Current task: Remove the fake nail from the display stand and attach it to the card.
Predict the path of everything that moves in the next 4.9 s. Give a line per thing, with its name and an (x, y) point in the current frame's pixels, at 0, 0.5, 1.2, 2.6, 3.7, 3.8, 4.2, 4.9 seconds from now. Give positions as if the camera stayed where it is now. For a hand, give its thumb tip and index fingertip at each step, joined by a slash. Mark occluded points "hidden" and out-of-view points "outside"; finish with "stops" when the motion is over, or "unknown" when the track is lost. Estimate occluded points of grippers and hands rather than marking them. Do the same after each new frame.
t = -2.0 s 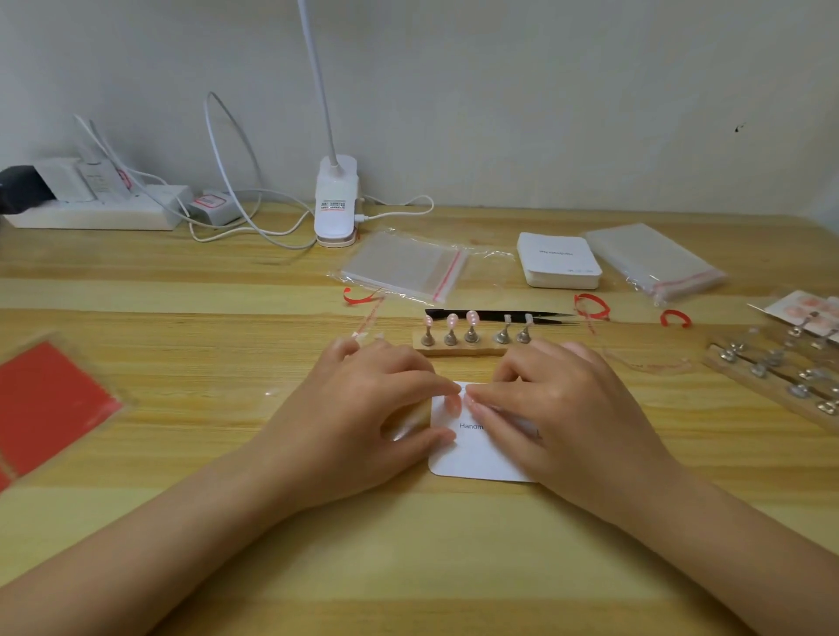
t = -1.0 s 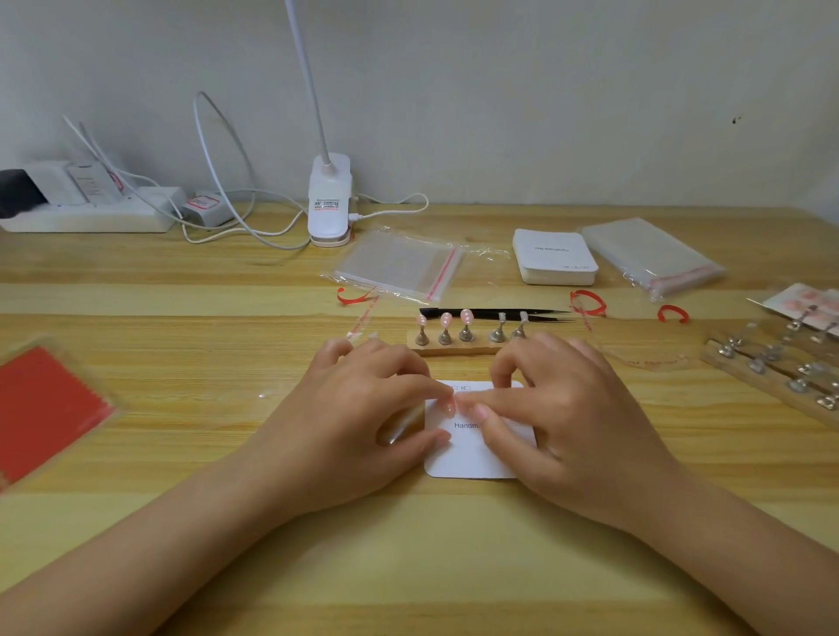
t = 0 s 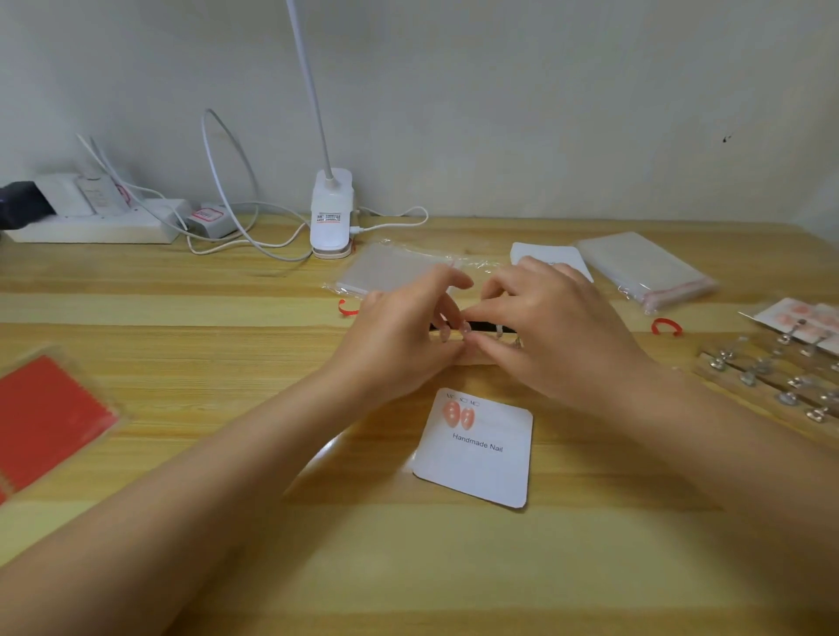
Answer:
white nail display card: (476, 447) (476, 447) (476, 447) (472, 438) (476, 437) (477, 430) stops
pink fake nail: (467, 328) (464, 330) (522, 289) (468, 409) (470, 411) (471, 410) stops
left hand: (482, 343)/(478, 285) (468, 336)/(471, 303) (468, 344)/(473, 283) (460, 453)/(464, 412) (468, 453)/(467, 406) (465, 434)/(465, 387) (456, 349)/(453, 295) (445, 345)/(449, 311)
right hand: (469, 335)/(465, 323) (467, 332)/(471, 335) (515, 283)/(507, 297) (478, 404)/(479, 417) (482, 388)/(457, 411) (484, 379)/(455, 404) (474, 359)/(480, 372) (421, 322)/(422, 315)

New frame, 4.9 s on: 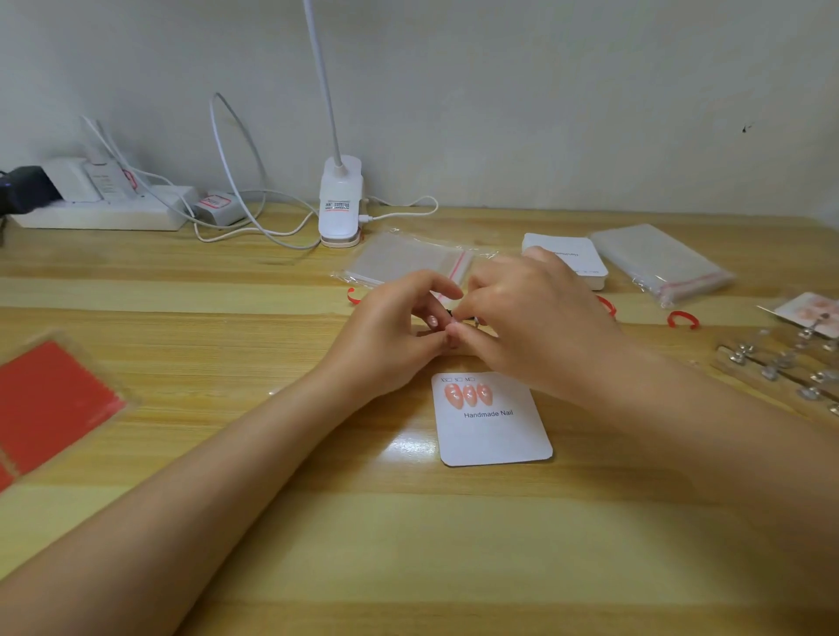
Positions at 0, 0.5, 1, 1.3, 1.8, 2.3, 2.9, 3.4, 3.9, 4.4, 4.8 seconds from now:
pink fake nail: (451, 323) (456, 315) (490, 267) (533, 322) (497, 383) (495, 389) stops
left hand: (456, 335)/(461, 300) (463, 339)/(462, 305) (463, 337)/(465, 295) (444, 322)/(466, 283) (496, 422)/(490, 397) (492, 419)/(497, 395) (493, 418)/(498, 395) (494, 416)/(495, 383) (435, 339)/(421, 309) (444, 333)/(437, 336) (446, 332)/(439, 335)
right hand: (434, 310)/(434, 304) (447, 294)/(448, 316) (492, 256)/(490, 284) (530, 321)/(526, 326) (505, 387)/(491, 381) (503, 389)/(507, 397) (517, 374)/(522, 403) (512, 379)/(537, 422) (502, 370)/(503, 401) (425, 319)/(421, 298) (427, 318)/(422, 319)

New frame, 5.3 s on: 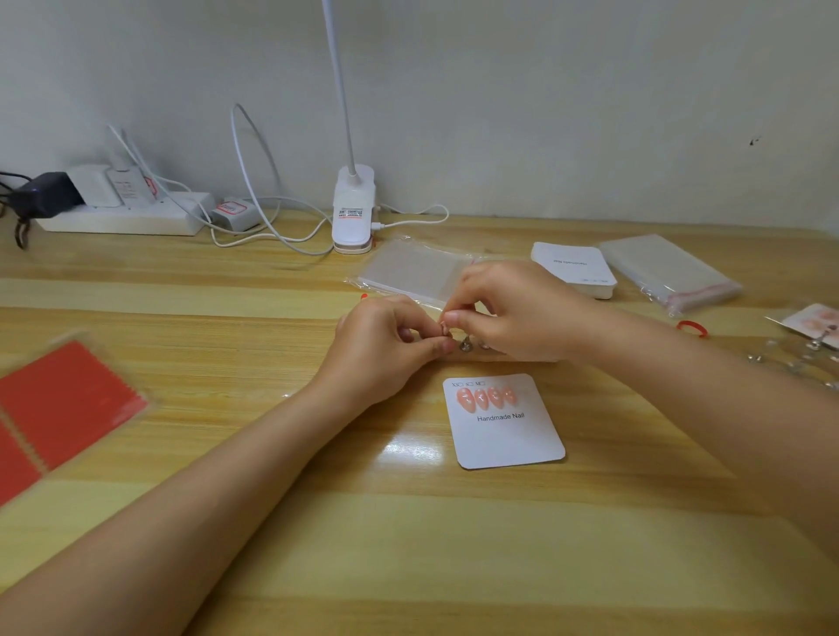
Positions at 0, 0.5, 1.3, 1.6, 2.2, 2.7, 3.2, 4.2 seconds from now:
pink fake nail: (444, 324) (446, 321) (524, 285) (559, 338) (533, 386) (522, 393) stops
left hand: (458, 342)/(450, 345) (458, 344)/(449, 345) (472, 348)/(459, 336) (501, 319)/(477, 283) (517, 424)/(510, 399) (519, 421)/(519, 400) (520, 420)/(520, 399) (522, 418)/(523, 394)
right hand: (438, 310)/(433, 320) (435, 305)/(439, 329) (526, 269)/(513, 295) (558, 328)/(544, 345) (537, 395)/(531, 395) (527, 396)/(525, 400) (538, 401)/(525, 410) (542, 392)/(535, 415)

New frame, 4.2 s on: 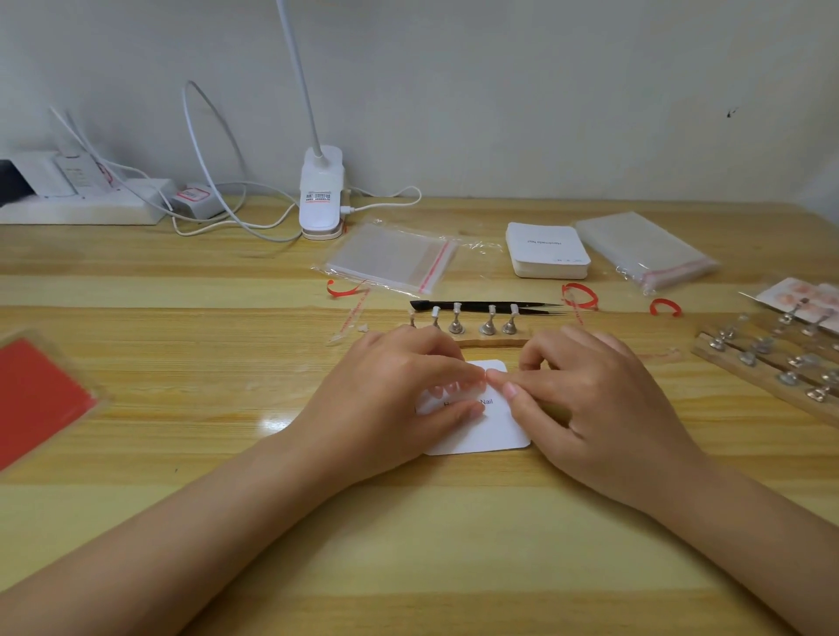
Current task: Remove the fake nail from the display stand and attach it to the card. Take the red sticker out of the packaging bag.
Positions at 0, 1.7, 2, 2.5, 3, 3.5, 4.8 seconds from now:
white nail display card: (477, 408) (440, 399) stops
red adhesive strip sheet: (30, 401) outside outside (60, 405) (401, 308) (474, 309) (434, 312)
left hand: (488, 403)/(491, 378) (44, 434)/(61, 361) (81, 378)/(101, 345) (125, 279)/(134, 252) (394, 212)/(369, 121) (393, 275)/(411, 271) (347, 259)/(358, 256)
right hand: (507, 376)/(503, 399) (507, 382)/(489, 385) (506, 384)/(489, 390) (418, 359)/(407, 356) (481, 274)/(459, 280) (559, 281)/(534, 262) (583, 308)/(536, 300)

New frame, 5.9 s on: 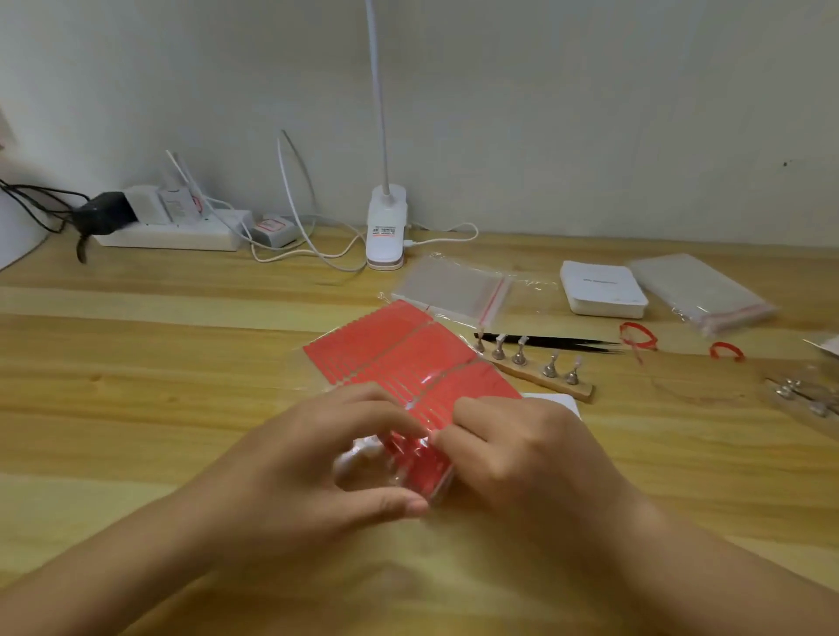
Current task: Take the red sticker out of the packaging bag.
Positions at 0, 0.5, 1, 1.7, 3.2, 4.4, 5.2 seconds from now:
red adhesive strip sheet: (417, 374) (405, 377) (399, 375) (408, 377) (422, 378) (411, 374) (400, 390)
left hand: (432, 515)/(442, 451) (420, 496)/(416, 471) (408, 477)/(409, 434) (403, 479)/(415, 414) (382, 450)/(418, 430) (459, 409)/(468, 352) (446, 412)/(464, 352)
right hand: (468, 438)/(477, 460) (453, 453)/(461, 460) (414, 441)/(412, 444) (415, 450)/(422, 455) (385, 465)/(394, 484) (447, 444)/(451, 449) (472, 441)/(444, 438)

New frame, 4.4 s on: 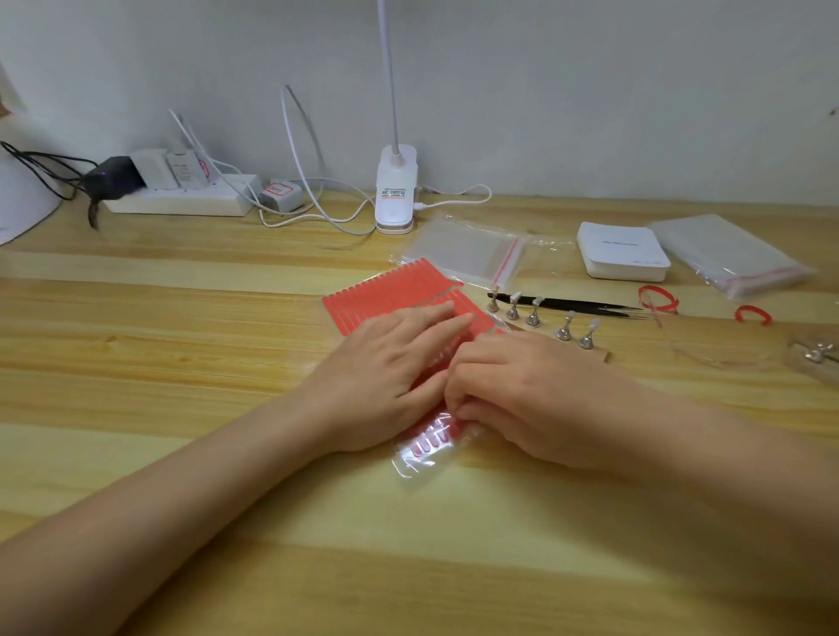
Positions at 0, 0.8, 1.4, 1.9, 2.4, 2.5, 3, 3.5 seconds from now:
red adhesive strip sheet: (419, 334) (409, 350) (416, 346) (402, 348) (395, 345) (393, 351) (381, 350) (382, 359)
left hand: (468, 369)/(479, 314) (455, 372)/(474, 312) (448, 374)/(466, 313) (436, 388)/(506, 350) (470, 403)/(491, 342) (455, 390)/(492, 344) (453, 373)/(479, 340) (430, 323)/(435, 327)
right hand: (456, 403)/(460, 408) (481, 401)/(452, 397) (537, 413)/(536, 430) (522, 398)/(514, 408) (560, 376)/(548, 386) (525, 370)/(499, 371) (465, 375)/(480, 400) (516, 404)/(499, 401)

